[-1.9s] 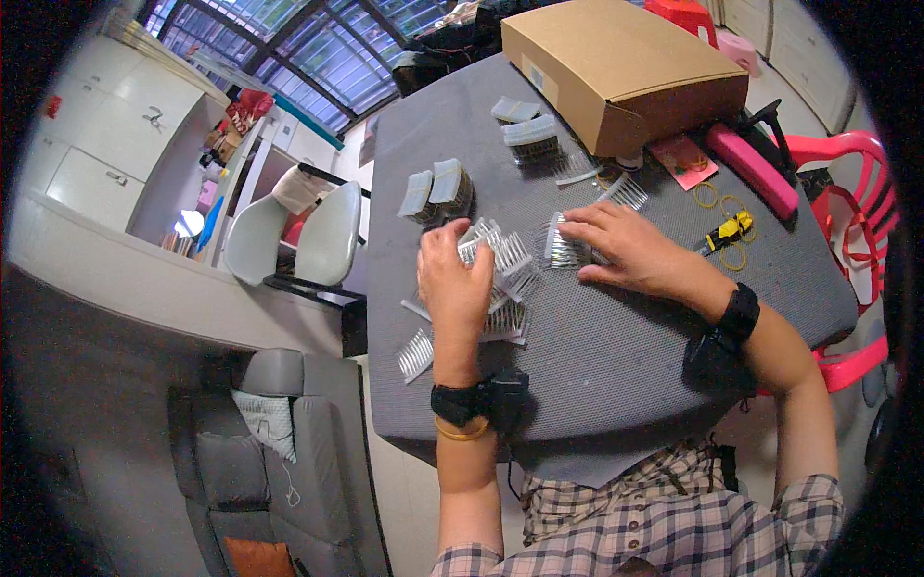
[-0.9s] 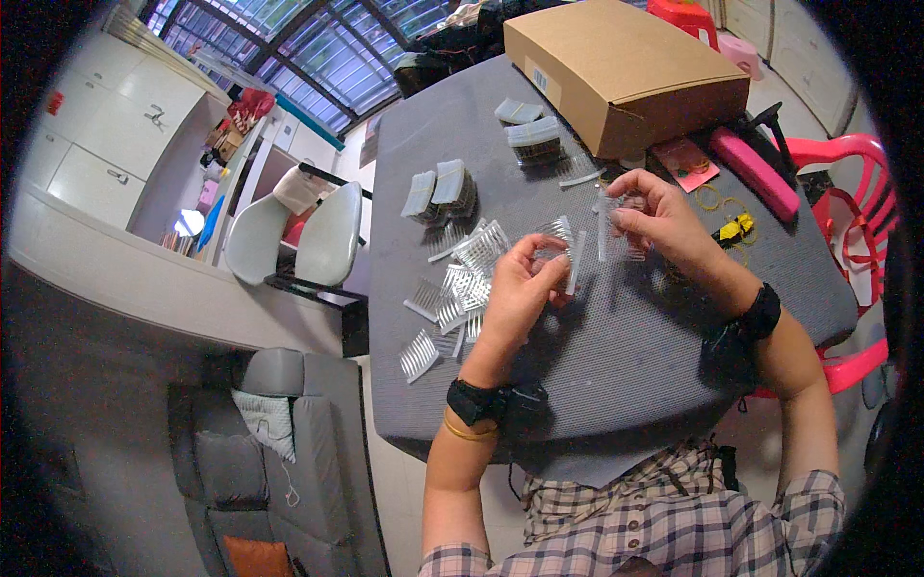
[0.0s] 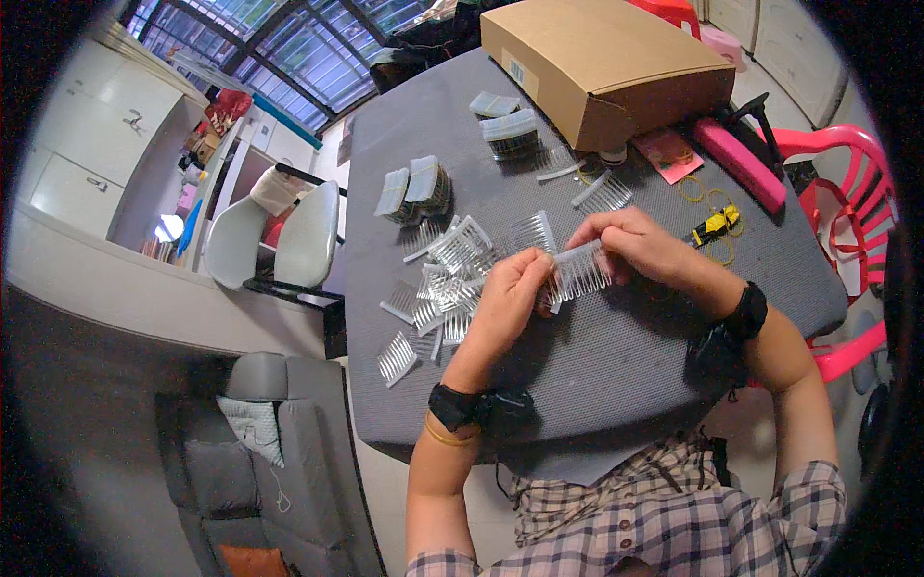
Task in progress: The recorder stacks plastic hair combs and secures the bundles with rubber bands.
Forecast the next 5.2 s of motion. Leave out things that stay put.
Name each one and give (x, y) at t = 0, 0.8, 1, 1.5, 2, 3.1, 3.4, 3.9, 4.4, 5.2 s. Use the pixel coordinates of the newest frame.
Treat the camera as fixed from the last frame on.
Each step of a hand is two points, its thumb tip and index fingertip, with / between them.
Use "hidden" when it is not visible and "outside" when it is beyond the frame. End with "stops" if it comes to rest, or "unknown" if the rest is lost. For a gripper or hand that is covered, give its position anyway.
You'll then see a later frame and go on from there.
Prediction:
clear plastic hair comb: (549, 293) (548, 292) (549, 292) (504, 239) (552, 278) (535, 246) (531, 240) (532, 250) (533, 251) (555, 272)
clear plastic hair comb: (580, 273) (584, 279) (584, 277) (600, 212) (601, 198) stops
left hand: (548, 256)/(556, 279) (547, 258)/(558, 280) (545, 261)/(559, 281) (506, 239)/(515, 225) (556, 274)/(554, 238) (546, 249)/(533, 217) (543, 245)/(527, 212) (542, 252)/(523, 223) (550, 255)/(535, 217) (563, 268)/(560, 235)
right hand: (600, 240)/(572, 247) (583, 255)/(573, 260) (584, 253)/(574, 255) (603, 203)/(593, 199) (579, 237)/(581, 247) (575, 265)/(576, 281) (574, 259)/(580, 272) (573, 262)/(577, 282) (570, 265)/(577, 281) (677, 234)/(677, 205)

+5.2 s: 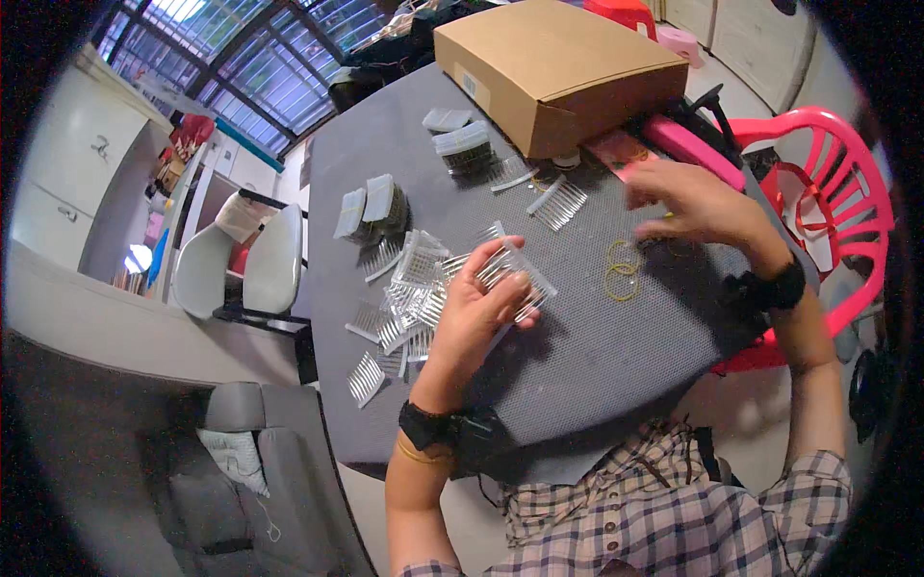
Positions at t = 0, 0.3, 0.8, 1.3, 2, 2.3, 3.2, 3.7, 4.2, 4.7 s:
yellow and black utility knife: (676, 226) (677, 228) (580, 236) (566, 263) (550, 280) stops
left hand: (525, 276)/(521, 245) (535, 279)/(537, 250) (531, 280)/(524, 257) (526, 282)/(505, 250) (525, 284)/(504, 254) (529, 285)/(510, 256) (521, 279)/(499, 249) stops
right hand: (639, 233)/(637, 205) (684, 241)/(680, 214) (585, 232)/(581, 224) (570, 269)/(565, 255) (575, 277)/(561, 269) stops

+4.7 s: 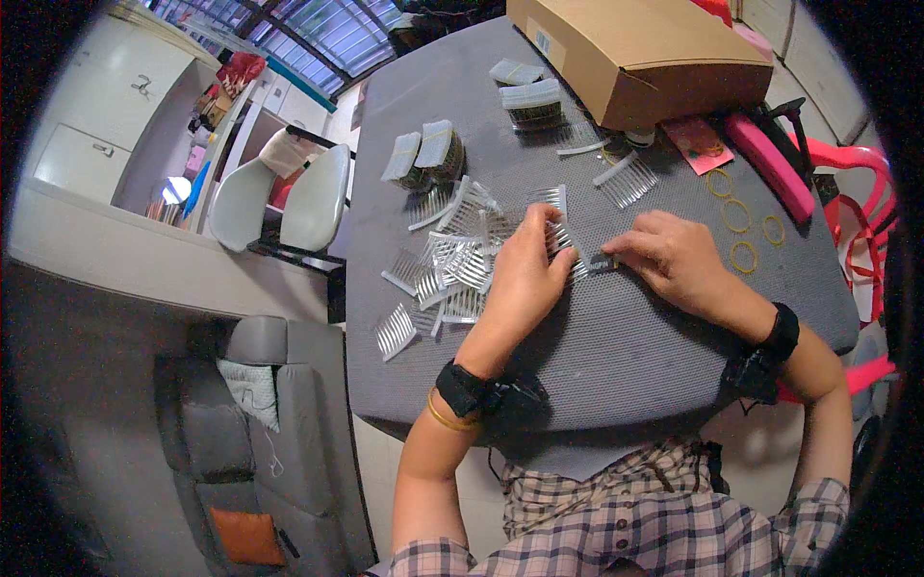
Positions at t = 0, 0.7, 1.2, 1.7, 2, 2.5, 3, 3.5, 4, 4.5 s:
yellow and black utility knife: (608, 261) (611, 260) (607, 255) (708, 218) (736, 232) stops
clear plastic hair comb: (567, 251) (571, 252) (567, 252) (569, 266) (569, 275) (580, 306) stops
clear plastic hair comb: (625, 180) (625, 180) (625, 180) (625, 180) (625, 180) (625, 180) (625, 180) (625, 180) (626, 186) (585, 241)
clear plastic hair comb: (549, 199) (549, 199) (549, 199) (549, 199) (549, 199) (587, 187) (580, 215) (575, 228) (553, 241) hidden
left hand: (574, 250)/(554, 218) (573, 254)/(553, 219) (570, 253)/(551, 217) (563, 245)/(551, 219) (553, 256)/(552, 249) (550, 242)/(543, 231) (573, 245)/(565, 250) (559, 248)/(562, 235) (555, 241)/(547, 229) (563, 231)/(564, 232)
right hand: (627, 256)/(619, 246) (627, 256)/(619, 244) (625, 256)/(617, 246) (709, 204)/(712, 186) (626, 229)/(610, 191) (601, 190)/(596, 178) (597, 203)/(589, 205) (607, 223)/(581, 198) (640, 191)/(635, 148) (614, 231)/(596, 216)

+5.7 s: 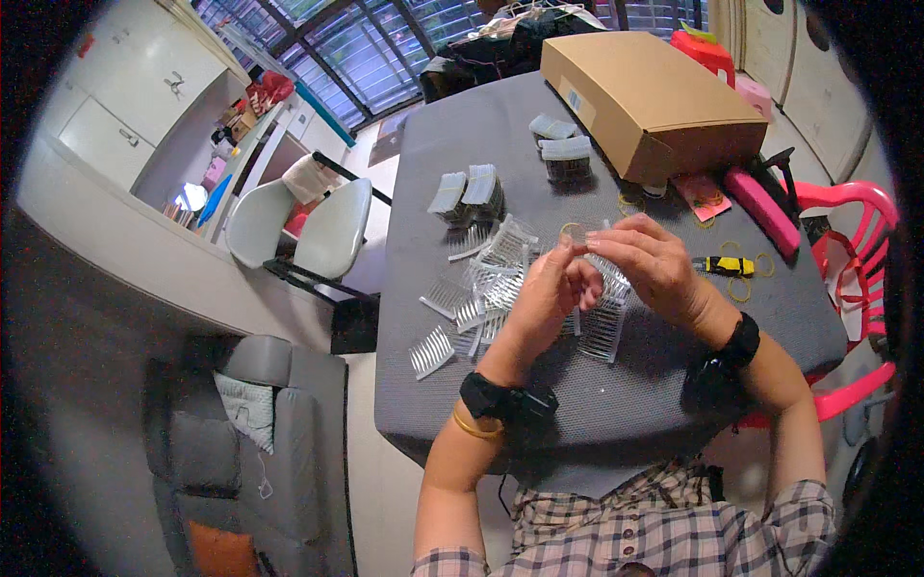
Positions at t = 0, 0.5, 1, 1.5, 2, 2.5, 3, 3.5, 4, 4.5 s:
clear plastic hair comb: (589, 235) (600, 256) (600, 259) (597, 261) (611, 270) (606, 237) (599, 242) (601, 245) (606, 252) (618, 260)
clear plastic hair comb: (466, 241) (466, 241) (466, 241) (466, 241) (466, 241) (466, 241) (475, 235) (472, 236) (470, 241) (500, 232)
left hand: (559, 236)/(592, 259) (585, 267)/(595, 275) (590, 273)/(597, 283) (591, 275)/(598, 282) (597, 281)/(603, 287) (582, 254)/(583, 253) (491, 251)/(483, 245) (495, 249)/(485, 248) (478, 253)/(445, 235) (502, 231)/(473, 215)
right hand: (613, 260)/(598, 243) (624, 261)/(621, 242) (623, 248)/(616, 257) (619, 257)/(611, 253) (635, 250)/(622, 242) (619, 252)/(616, 253) (615, 259)/(612, 259) (614, 261)/(612, 256) (624, 262)/(617, 240) (628, 242)/(630, 225)

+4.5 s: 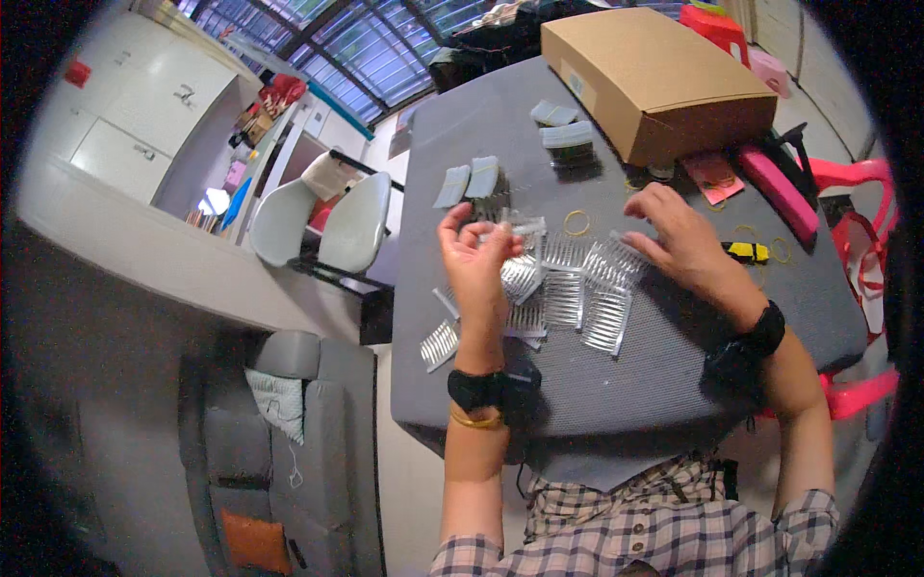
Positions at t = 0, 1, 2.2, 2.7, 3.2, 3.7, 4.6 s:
clear plastic hair comb: (498, 225) (593, 251) (592, 249) (593, 254) (598, 240) (612, 261) (564, 259)
left hand: (501, 224)/(472, 208) (582, 265)/(565, 246) (580, 257)/(559, 241) (581, 259)/(561, 244) (586, 251)/(566, 242) (640, 286)/(605, 215) (508, 222)/(568, 217)
right hand: (630, 229)/(632, 211) (615, 270)/(622, 274) (619, 248)/(624, 264) (619, 253)/(624, 267) (626, 237)/(632, 249) (615, 252)/(626, 264) (638, 207)/(638, 192)

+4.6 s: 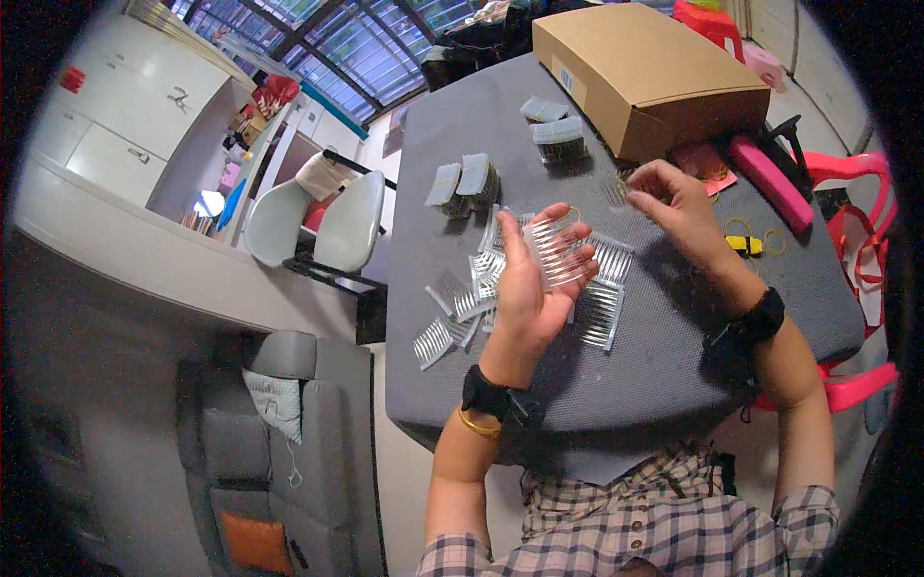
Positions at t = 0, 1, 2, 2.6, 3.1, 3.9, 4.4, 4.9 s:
clear plastic hair comb: (599, 314) (599, 314) (601, 251) (609, 307) (538, 259) (546, 262) (569, 270) (583, 281)
clear plastic hair comb: (611, 260) (611, 260) (611, 260) (611, 260) (611, 260) (611, 260) (575, 267) (585, 278)
clear plastic hair comb: (557, 252) (595, 277) (583, 279) (614, 317) (535, 263) (544, 266) (568, 274) (582, 284)
left hand: (500, 216)/(561, 210) (558, 229)/(599, 223) (548, 229)/(595, 239) (585, 237)/(643, 267) (488, 224)/(540, 225) (485, 228)/(543, 223) (517, 228)/(575, 231) (529, 228)/(598, 240)
right hand: (632, 199)/(632, 184) (604, 246)/(611, 211) (628, 250)/(615, 232) (617, 289)/(608, 281) (617, 259)/(613, 217) (618, 266)/(614, 236) (610, 264)/(597, 258) (608, 296)/(585, 283)

